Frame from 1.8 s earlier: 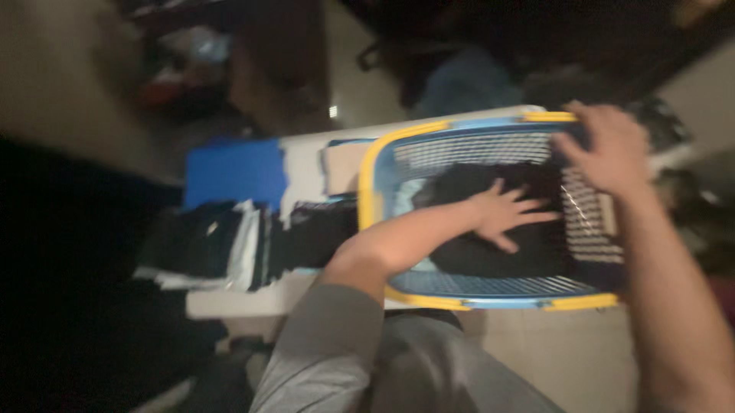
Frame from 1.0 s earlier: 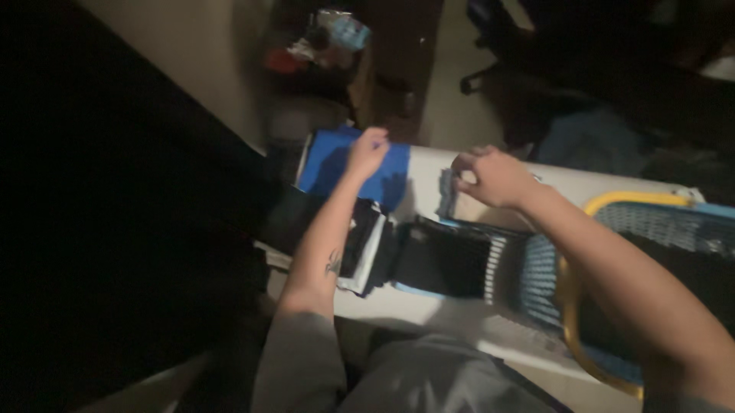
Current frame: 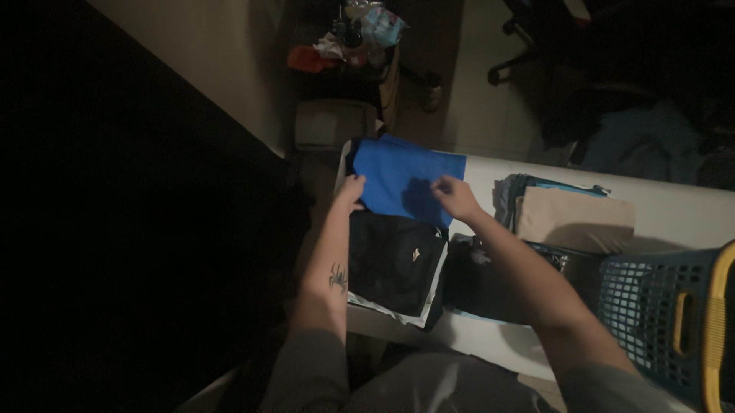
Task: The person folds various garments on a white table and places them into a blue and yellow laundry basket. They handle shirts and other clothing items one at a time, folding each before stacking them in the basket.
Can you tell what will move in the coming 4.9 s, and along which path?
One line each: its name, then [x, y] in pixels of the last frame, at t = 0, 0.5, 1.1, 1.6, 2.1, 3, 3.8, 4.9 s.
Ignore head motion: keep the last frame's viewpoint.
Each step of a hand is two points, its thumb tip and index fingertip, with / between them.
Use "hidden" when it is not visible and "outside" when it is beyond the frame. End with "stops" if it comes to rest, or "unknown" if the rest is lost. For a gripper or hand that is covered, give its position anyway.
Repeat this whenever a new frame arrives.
folded blue garment: [408, 180] [421, 152] [504, 160] outside outside outside outside outside
left hand: [365, 176]/[363, 177] [386, 145]/[394, 143] [461, 141]/[485, 132] outside outside outside outside outside
right hand: [434, 191]/[433, 187] [420, 178]/[419, 148] [498, 211]/[465, 167] outside outside outside outside outside

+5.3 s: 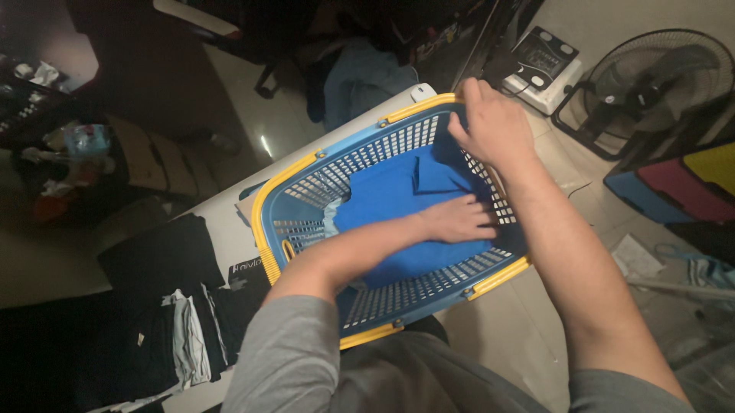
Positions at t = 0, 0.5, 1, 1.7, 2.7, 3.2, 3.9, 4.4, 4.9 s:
large folded black garment: [158, 255] [158, 255] [158, 255] [158, 255] [158, 255] [158, 255] [173, 266] [156, 273] [121, 229]
left hand: [480, 235]/[493, 231] [440, 226]/[453, 180] [443, 237]/[473, 218] [455, 241]/[489, 216] [221, 259]/[196, 253] [219, 246]/[208, 240] [155, 279]/[138, 272] [160, 284]/[131, 286] [127, 266]/[159, 250]
right hand: [451, 117]/[468, 95] [451, 116]/[466, 96] [455, 114]/[472, 93] [462, 120]/[477, 88] [216, 225]/[220, 215] [226, 222]/[231, 211] [227, 238]/[232, 214] [174, 266]/[186, 258] [121, 211]/[130, 220]

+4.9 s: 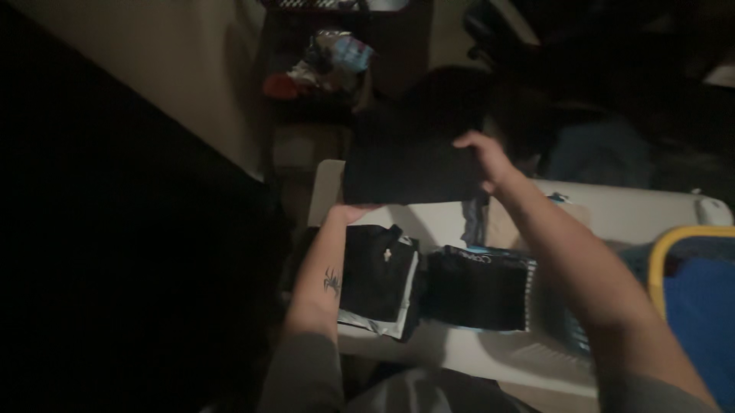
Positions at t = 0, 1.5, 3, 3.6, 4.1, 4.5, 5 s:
large folded black garment: [416, 149] outside outside stops
black Calvin Klein underwear: [477, 289] [477, 289] [477, 289] [477, 289] [477, 289] [477, 289] [496, 277]
left hand: [351, 172]/[373, 175] [667, 316]/[620, 265] [707, 378]/outside outside [482, 233]/[471, 214] [482, 320]/[484, 271] [479, 310]/[483, 292]
right hand: [458, 141]/[444, 150] outside outside outside outside [696, 250]/[698, 235] [637, 248]/[625, 239]

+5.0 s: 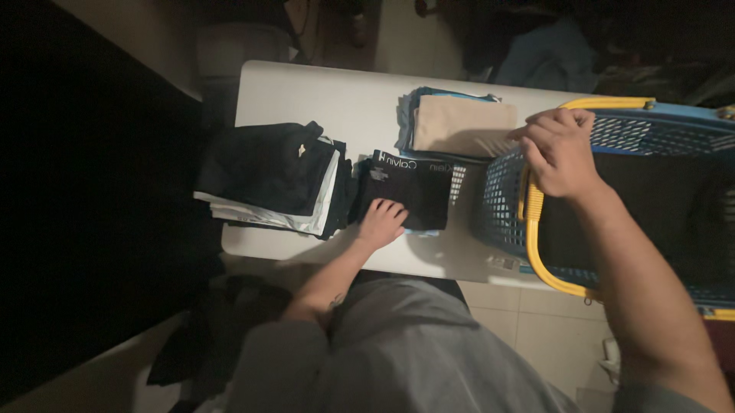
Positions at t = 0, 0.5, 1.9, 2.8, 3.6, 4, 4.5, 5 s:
black Calvin Klein underwear: [405, 193] [426, 205] outside [718, 241] outside [726, 230] [602, 226] [563, 215]
left hand: [401, 230]/[405, 212] [413, 188]/[425, 179] outside/[722, 179] [631, 157]/[656, 141] [607, 221]/[620, 182] [578, 252]/[567, 235] [557, 154]/[573, 109] [555, 159]/[578, 124]
right hand: [524, 146]/[515, 139] [528, 148]/[525, 134] [727, 167]/[681, 150] [604, 229]/[583, 207] [695, 191]/[688, 164] [624, 189]/[606, 174] [544, 210]/[533, 205] [515, 189]/[496, 174]

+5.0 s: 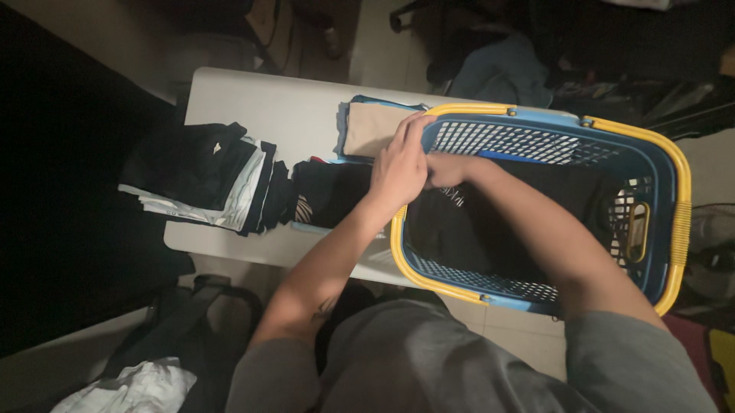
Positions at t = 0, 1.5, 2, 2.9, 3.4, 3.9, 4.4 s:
left hand: [416, 150]/[428, 118] [421, 153]/[433, 122] [426, 159]/[432, 127] [421, 145]/[415, 117] [342, 233]/[339, 204] [330, 213]/[333, 202] [320, 199]/[319, 184]
right hand: [426, 188]/[412, 174] [425, 216]/[428, 209] [417, 229]/[423, 184] [417, 219]/[418, 179] [485, 183]/[486, 155] [482, 181]/[482, 158] [490, 172]/[487, 152]

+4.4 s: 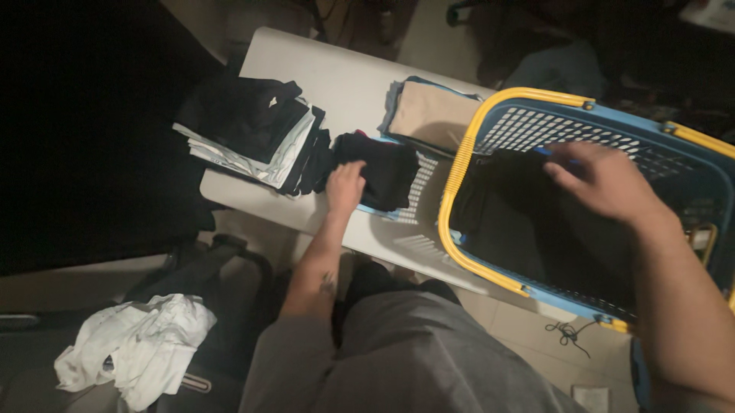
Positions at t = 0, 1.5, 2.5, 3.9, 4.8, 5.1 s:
plain black folded underwear: [377, 171] [525, 188] [480, 203] [478, 193] hidden hidden
dark gray underwear with red waistband: hidden [379, 172] [379, 172] [379, 172] [375, 165] [368, 138]
left hand: [362, 178]/[364, 163] [490, 214]/[475, 207] [494, 170]/[499, 154] [377, 140]/[377, 132] [362, 161]/[364, 153] [361, 117]/[376, 104]
right hand: [553, 171]/[552, 152] [525, 169]/[512, 148] [456, 193]/[446, 175] [464, 205]/[465, 174] [509, 156]/[508, 142] [517, 157]/[516, 142]

